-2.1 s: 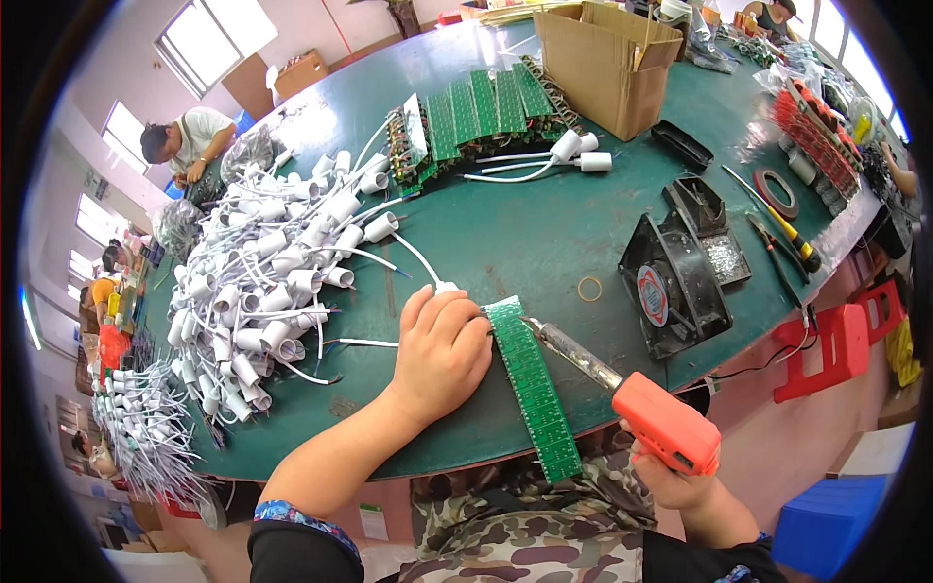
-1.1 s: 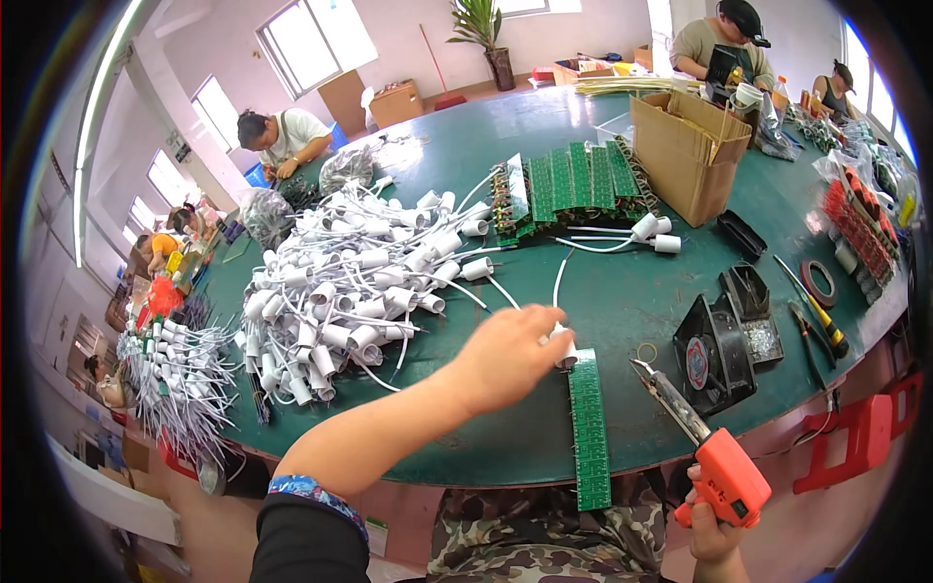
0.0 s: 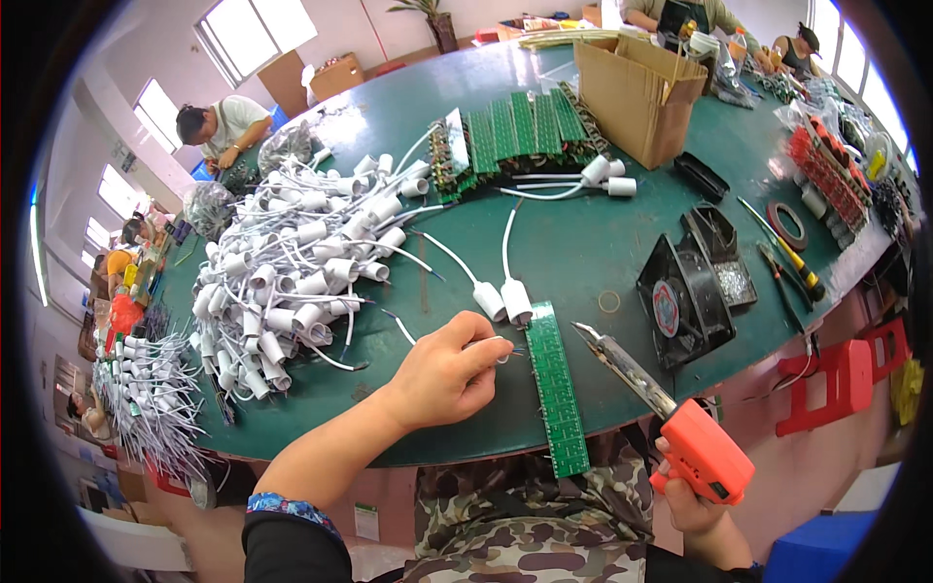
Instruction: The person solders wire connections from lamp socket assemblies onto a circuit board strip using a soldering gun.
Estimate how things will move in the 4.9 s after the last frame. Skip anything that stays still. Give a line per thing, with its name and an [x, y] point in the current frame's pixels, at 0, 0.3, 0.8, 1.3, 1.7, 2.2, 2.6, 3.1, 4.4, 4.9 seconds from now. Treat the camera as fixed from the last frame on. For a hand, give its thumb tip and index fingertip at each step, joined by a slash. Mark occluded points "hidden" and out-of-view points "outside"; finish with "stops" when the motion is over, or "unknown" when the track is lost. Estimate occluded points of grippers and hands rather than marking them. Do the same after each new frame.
orange soldering gun: [703, 447] [682, 449] [660, 431] [651, 422] [647, 423] [647, 426] [646, 429] [647, 430] [661, 430] [649, 423]
left hand: [487, 370]/[508, 347] [513, 364]/[512, 356] [512, 356]/[514, 348] stops
right hand: [659, 483]/[666, 458] [642, 481]/[653, 456] [629, 472]/[646, 417] [623, 463]/[635, 413] [618, 464]/[630, 416] [620, 466]/[636, 413] [618, 465]/[635, 415] [617, 464]/[634, 413] [624, 472]/[649, 417] [618, 466]/[635, 410]

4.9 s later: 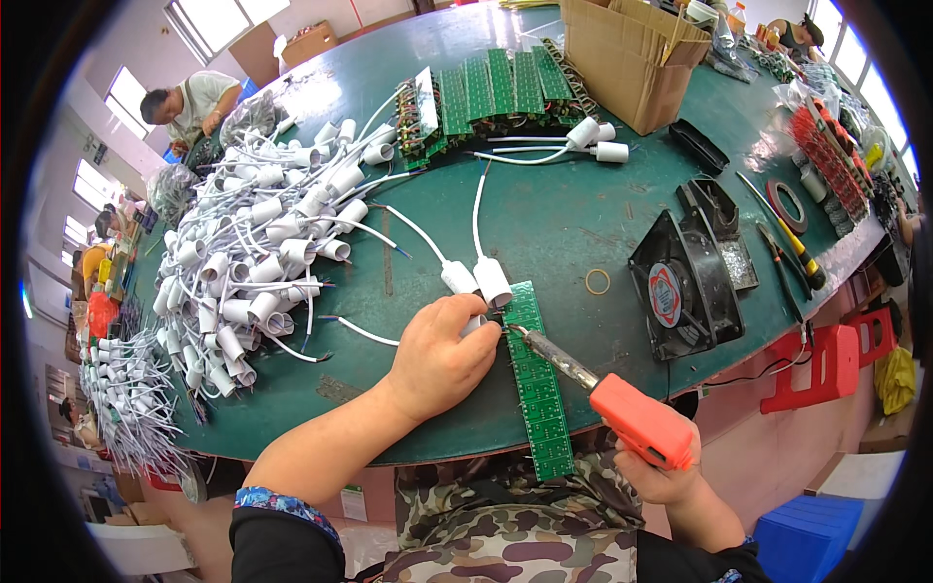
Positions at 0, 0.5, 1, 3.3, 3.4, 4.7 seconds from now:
orange soldering gun: [640, 417] [648, 417] [843, 413] [645, 424] stops
right hand: [606, 462]/[625, 403] [611, 462]/[626, 409] [801, 444]/[807, 391] [608, 462]/[630, 410] [609, 463]/[629, 413] [610, 470]/[629, 424]

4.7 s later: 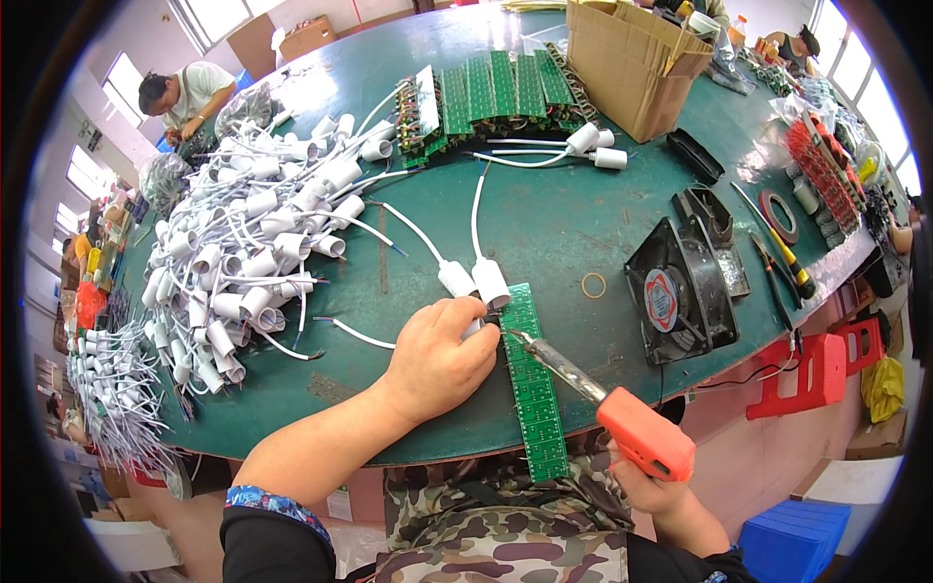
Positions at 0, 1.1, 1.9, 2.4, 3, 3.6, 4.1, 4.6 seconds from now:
orange soldering gun: [643, 430] [665, 438] [680, 429] [682, 434] [686, 443] [678, 447] [673, 445] [651, 441]
white lamp socket with wire: hidden hidden hidden [313, 154] [133, 152] [453, 365] [455, 357] [474, 345]
left hand: [485, 343]/[488, 337] [479, 346]/[488, 320] [347, 199]/[345, 173] [316, 195]/[314, 177] [152, 156]/[111, 128] [459, 378]/[462, 347] [476, 369]/[479, 357] [482, 361]/[496, 348]
right hand: [604, 471]/[623, 426] [622, 472]/[646, 427] [655, 465]/[661, 426] [656, 467]/[658, 429] [647, 479]/[652, 438] [634, 479]/[641, 463] [627, 478]/[637, 461] [613, 478]/[634, 429]

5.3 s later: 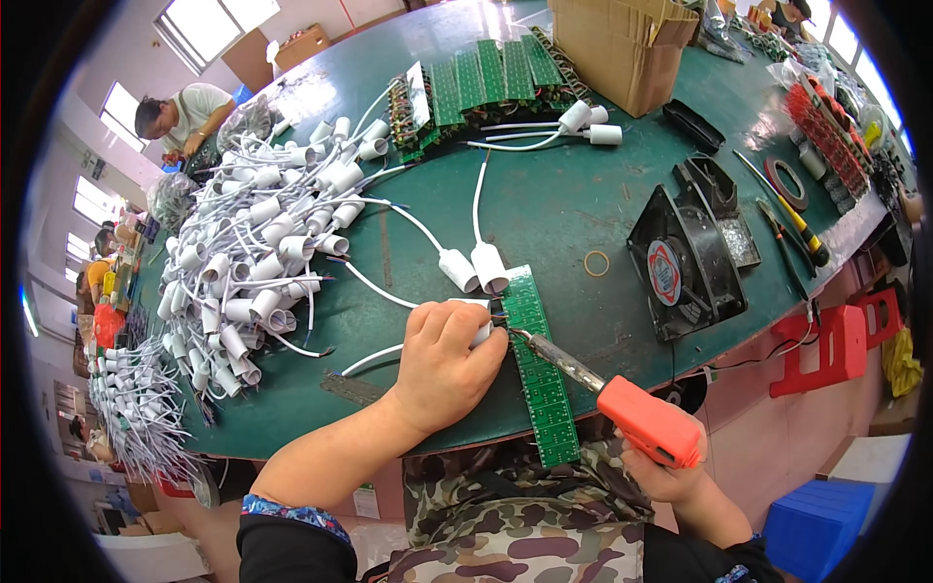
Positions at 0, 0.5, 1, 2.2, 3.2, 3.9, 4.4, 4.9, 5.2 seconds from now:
orange soldering gun: [646, 418] [642, 423] [641, 424] [661, 425] [663, 428] [659, 427] [653, 428] [646, 430] [644, 431]
right hand: [616, 460]/[633, 406] [613, 459]/[632, 409] [611, 460]/[632, 409] [625, 465]/[648, 409] [627, 466]/[654, 408] [622, 468]/[648, 410] [620, 467]/[640, 412] [616, 465]/[636, 414] [616, 463]/[632, 413]

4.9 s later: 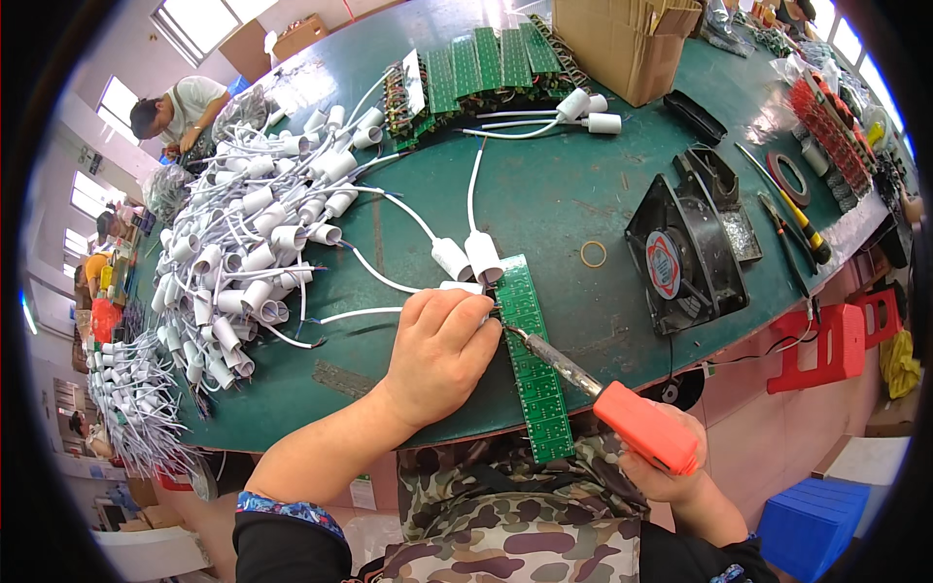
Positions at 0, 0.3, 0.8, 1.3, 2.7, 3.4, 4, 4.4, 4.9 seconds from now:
orange soldering gun: [643, 426] [640, 427] [639, 429] [667, 421] [682, 429] [716, 417] [712, 421] [711, 430] [680, 454]
white lamp socket with wire: [477, 321] [476, 320] [477, 320] [477, 320] [466, 329] [504, 294] stops
white lamp socket with wire: [340, 203] [340, 203] [340, 203] [340, 203] [340, 203] [340, 203] [341, 192] [371, 233] [459, 357]
right hand: [611, 461]/[632, 409] [611, 458]/[628, 408] [614, 455]/[634, 404] [623, 463]/[652, 406] [642, 466]/[672, 416] [687, 449]/[695, 411] [680, 458]/[689, 414] [679, 461]/[686, 425] [642, 480]/[654, 459]

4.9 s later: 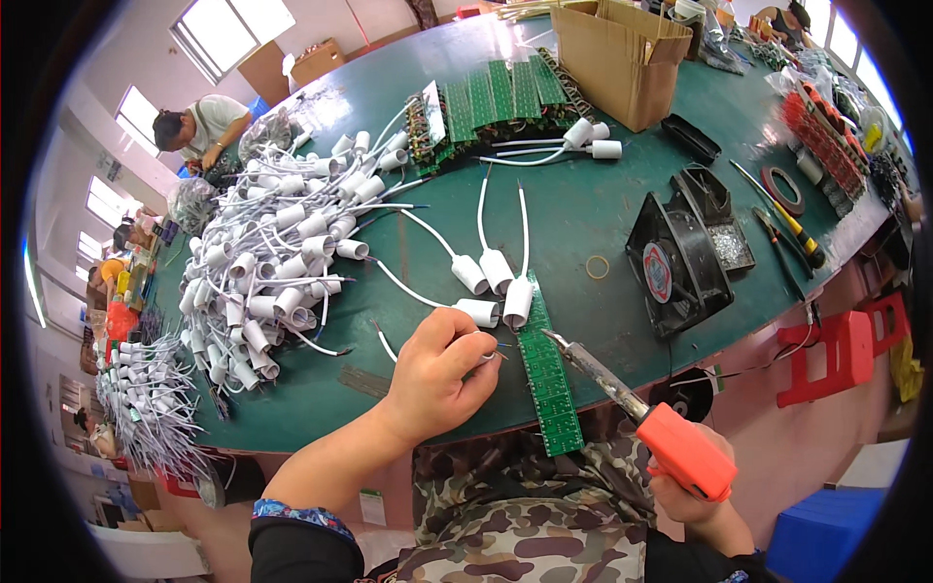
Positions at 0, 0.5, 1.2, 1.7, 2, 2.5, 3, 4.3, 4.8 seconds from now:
orange soldering gun: [682, 449] [667, 442] [651, 437] [647, 440] [646, 441] [680, 441] [687, 438] [660, 441] [652, 440]
right hand: [647, 474]/[657, 455] [632, 479]/[656, 428] [620, 473]/[639, 423] [618, 471]/[640, 421] [617, 468]/[638, 422] [642, 477]/[658, 429] [652, 472]/[652, 457] [626, 478]/[645, 426] [620, 475]/[640, 424]

